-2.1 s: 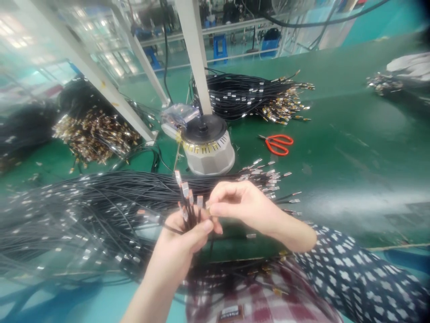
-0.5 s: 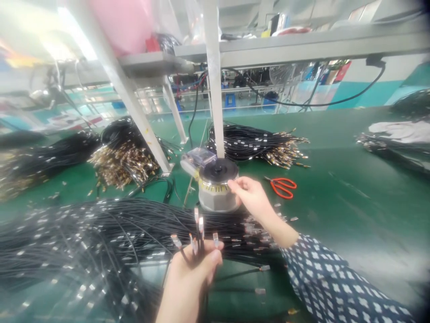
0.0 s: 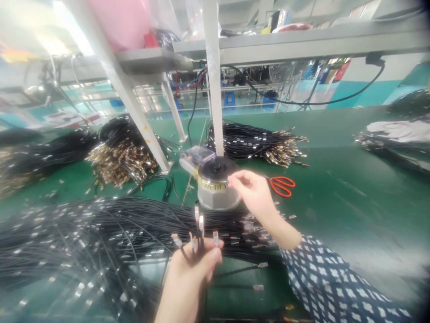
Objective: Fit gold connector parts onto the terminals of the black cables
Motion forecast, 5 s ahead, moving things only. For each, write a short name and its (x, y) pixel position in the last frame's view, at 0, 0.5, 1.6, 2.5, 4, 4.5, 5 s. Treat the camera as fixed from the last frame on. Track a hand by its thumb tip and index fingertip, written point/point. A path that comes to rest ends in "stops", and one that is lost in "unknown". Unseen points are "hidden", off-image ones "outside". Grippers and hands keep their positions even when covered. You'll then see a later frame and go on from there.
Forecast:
bunch of black cables with silver plugs: (198, 240) (196, 242) (204, 250) (200, 245) (199, 243) stops
small gold tape piece: hidden (227, 188) (226, 252) (223, 245) (216, 243) (217, 243) (212, 241)
right hand: (226, 181)/(228, 186) (220, 202)/(228, 195) (229, 252)/(233, 261) (228, 240)/(229, 251) (221, 238)/(224, 249) (223, 242)/(224, 254) (218, 238)/(222, 250)

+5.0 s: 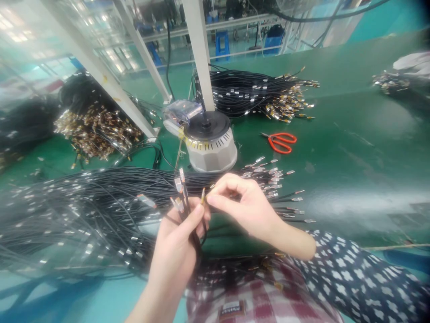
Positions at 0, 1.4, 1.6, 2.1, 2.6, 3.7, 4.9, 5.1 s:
bunch of black cables with silver plugs: (185, 203) (192, 212) (199, 209) (193, 213) (185, 210) (189, 210) (191, 210) (195, 214)
small gold tape piece: hidden (218, 194) (218, 194) (217, 193) (226, 208) (218, 207) (214, 206) (213, 209)
left hand: (206, 202)/(204, 207) (215, 215)/(220, 218) (221, 212)/(225, 223) (222, 217)/(217, 213) (213, 207)/(210, 204) (217, 213)/(209, 201) (213, 207)/(214, 205) (217, 212)/(213, 208)
right hand: (209, 197)/(213, 208) (221, 200)/(220, 212) (210, 195)/(208, 194) (216, 203)/(222, 210) (228, 188)/(229, 197) (218, 209)/(222, 213) (213, 206)/(220, 214) (214, 207)/(220, 213)

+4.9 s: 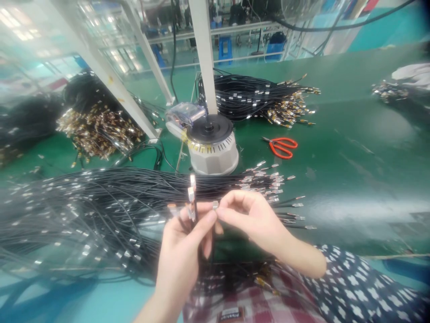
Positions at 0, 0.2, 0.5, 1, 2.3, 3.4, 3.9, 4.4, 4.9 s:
bunch of black cables with silver plugs: (192, 214) (197, 217) (192, 214) (190, 215) (206, 219) (195, 216) (194, 218) stops
left hand: (214, 211)/(215, 209) (219, 217)/(215, 212) (219, 216)/(210, 221) (216, 214)/(213, 222) (224, 227)/(223, 229) (217, 212)/(212, 213) (217, 215)/(212, 216) (214, 215)/(211, 219) (214, 213)/(211, 213)
right hand: (215, 210)/(222, 218) (216, 212)/(221, 218) (220, 204)/(216, 208) (215, 209)/(219, 217) (236, 218)/(233, 226) (209, 160)/(208, 162) (202, 147)/(203, 153) (198, 149)/(209, 147) (219, 194)/(225, 221)

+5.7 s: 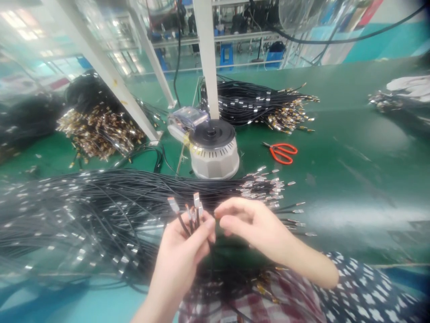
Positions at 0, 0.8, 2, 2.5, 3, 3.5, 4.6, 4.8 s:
bunch of black cables with silver plugs: (192, 223) (197, 230) (192, 222) (195, 221) (195, 222) (195, 226) (203, 222) (190, 219)
small gold tape piece: hidden (216, 219) (214, 217) (211, 214) (212, 217) (215, 218) (254, 240) (254, 240)
small gold tape piece: hidden (223, 200) (222, 199) (223, 199) (224, 199) (224, 199) (225, 192) (225, 191)
left hand: (217, 216)/(211, 226) (219, 224)/(214, 210) (213, 215)/(215, 211) (217, 220)/(210, 227) (217, 219)/(215, 227) (220, 223)/(213, 227) (219, 220)/(231, 226) (208, 212)/(217, 215)
right hand: (217, 218)/(215, 219) (219, 218)/(225, 225) (218, 216)/(224, 225) (222, 206)/(216, 212) (215, 214)/(218, 221) (217, 215)/(222, 220) (216, 207)/(220, 209) (221, 206)/(222, 213)

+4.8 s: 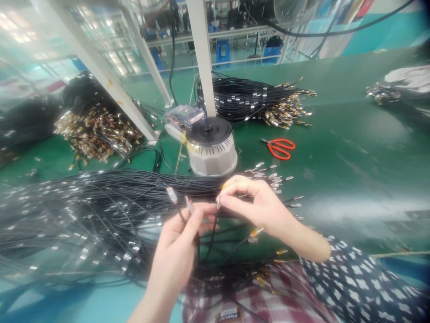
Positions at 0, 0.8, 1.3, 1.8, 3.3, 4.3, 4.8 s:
bunch of black cables with silver plugs: (189, 215) (194, 226) (195, 231) (196, 233) (194, 218) stops
small gold tape piece: (223, 187) (227, 217) (224, 218) (223, 217) (213, 207) stops
left hand: (206, 207)/(216, 210) (223, 221)/(219, 221) (226, 227)/(223, 210) (224, 226)/(224, 212) (210, 208)/(213, 212) (221, 213)/(211, 212) (217, 212)/(216, 218)
right hand: (219, 201)/(220, 209) (227, 218)/(232, 203) (228, 221)/(235, 206) (227, 219)/(232, 206) (222, 207)/(222, 210) (220, 206)/(222, 214) (213, 206)/(218, 213)

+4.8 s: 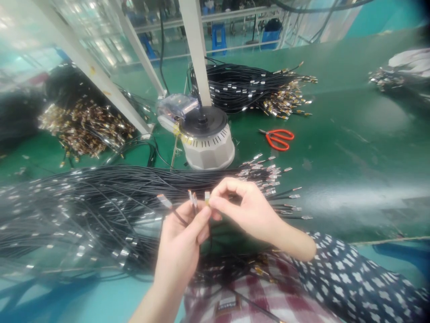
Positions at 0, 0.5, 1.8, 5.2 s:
bunch of black cables with silver plugs: (191, 212) (193, 215) (182, 219) (198, 191)
left hand: (213, 206)/(213, 212) (217, 209)/(215, 214) (201, 217)/(206, 220) (205, 198)/(212, 197)
right hand: (209, 200)/(214, 207) (209, 202)/(216, 205) (239, 213)/(238, 217) (218, 183)/(213, 181)

